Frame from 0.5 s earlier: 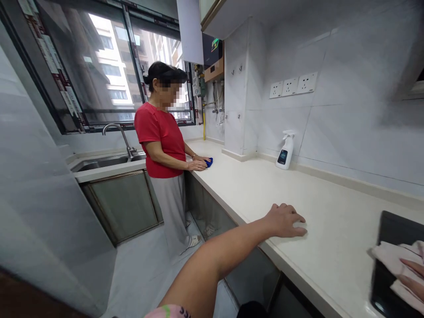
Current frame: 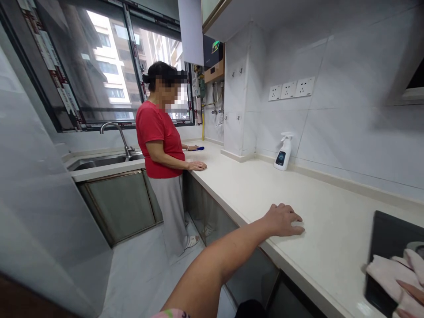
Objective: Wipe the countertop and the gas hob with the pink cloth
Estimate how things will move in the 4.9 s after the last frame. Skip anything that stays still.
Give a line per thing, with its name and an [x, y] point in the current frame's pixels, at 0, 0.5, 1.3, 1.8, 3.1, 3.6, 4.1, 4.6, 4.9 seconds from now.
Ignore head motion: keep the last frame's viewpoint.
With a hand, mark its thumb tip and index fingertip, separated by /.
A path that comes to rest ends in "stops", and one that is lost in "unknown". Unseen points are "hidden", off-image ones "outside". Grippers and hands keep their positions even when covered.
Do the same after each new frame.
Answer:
pink cloth: hidden outside [370, 257] outside [359, 297] hidden outside [337, 279] [329, 268]
left hand: [306, 232]/[301, 223] [301, 226]/[301, 220] [301, 220]/[301, 216] [300, 218]/[299, 214] [298, 217]/[297, 212] [301, 218]/[299, 213] [302, 221]/[303, 215] [329, 279]/[338, 256] [361, 309]/[356, 267]

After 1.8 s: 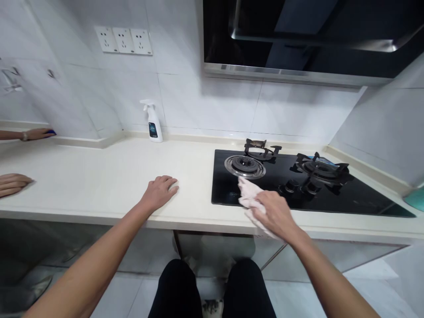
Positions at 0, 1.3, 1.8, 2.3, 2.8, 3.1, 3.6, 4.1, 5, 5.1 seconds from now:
pink cloth: [254, 203] [210, 216] [348, 230] [224, 211] [200, 216] [198, 210] [200, 173] [191, 169] [177, 163] [190, 171]
left hand: [176, 187]/[177, 183] [176, 186]/[176, 182] [178, 186]/[178, 182] [178, 189]/[179, 182] [195, 220]/[198, 200] [213, 220]/[209, 197] [211, 173]/[206, 168] unknown
right hand: [254, 209]/[254, 206] [208, 222]/[210, 217] [341, 216]/[345, 221] [210, 218]/[216, 215] [212, 178]/[208, 179] [232, 180]/[230, 182] [220, 204]/[216, 195] [221, 212]/[212, 198] [220, 209]/[213, 198] [219, 209]/[213, 198]

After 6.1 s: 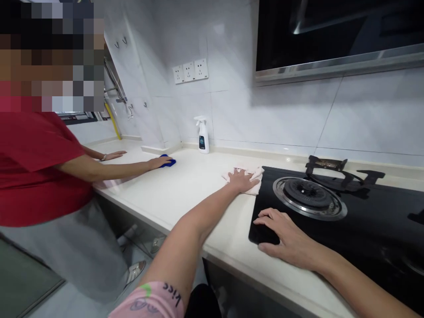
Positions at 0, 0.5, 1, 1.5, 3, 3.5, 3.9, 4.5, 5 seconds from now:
pink cloth: [246, 180] [235, 225] [214, 180] [184, 187] [177, 221] [239, 255] [204, 237] [177, 182] [217, 162]
left hand: [260, 181]/[252, 175] [247, 238]/[245, 216] [224, 179]/[218, 173] [197, 185]/[188, 179] [185, 223]/[183, 213] [262, 291]/[247, 252] [208, 251]/[204, 229] [187, 180]/[182, 174] [225, 161]/[220, 157]
right hand: [261, 246]/[254, 228] [259, 246]/[252, 229] [261, 247]/[254, 228] [257, 241]/[252, 228] [258, 237]/[254, 224] [262, 237]/[256, 222] [264, 241]/[257, 224] unknown

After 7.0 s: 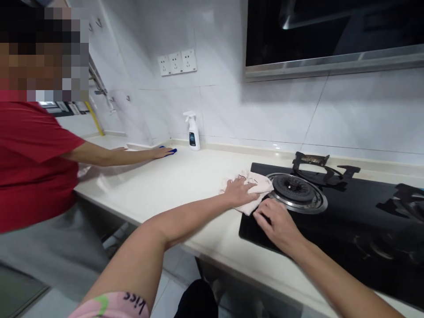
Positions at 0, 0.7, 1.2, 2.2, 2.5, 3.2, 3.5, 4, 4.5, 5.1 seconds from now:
pink cloth: [248, 191] [241, 232] [225, 253] [197, 238] [270, 261] [295, 284] [264, 256] outside [373, 297] outside
left hand: [260, 195]/[256, 184] [259, 250]/[257, 226] [235, 273]/[232, 246] [208, 247]/[202, 230] [296, 317]/[288, 271] [233, 228]/[238, 210] [221, 217]/[220, 207] [223, 222]/[222, 211] stops
right hand: [256, 213]/[257, 219] [356, 272]/[350, 261] [347, 271]/[346, 256] [362, 312]/[351, 278] outside/[352, 285] [263, 286]/[272, 261] [231, 271]/[240, 245] outside/[407, 313] [352, 281]/[353, 278] outside

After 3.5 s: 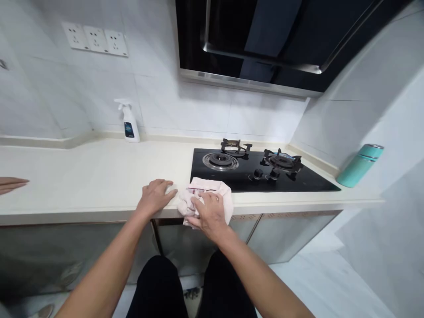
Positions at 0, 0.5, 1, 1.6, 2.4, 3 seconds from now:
pink cloth: [207, 201] [266, 199] [254, 198] [279, 196] [295, 196] [316, 268]
right hand: [186, 219]/[191, 200] [263, 208]/[264, 199] [247, 195]/[248, 195] [276, 191]/[276, 190] [289, 208]/[285, 195] [329, 252]/[319, 244]

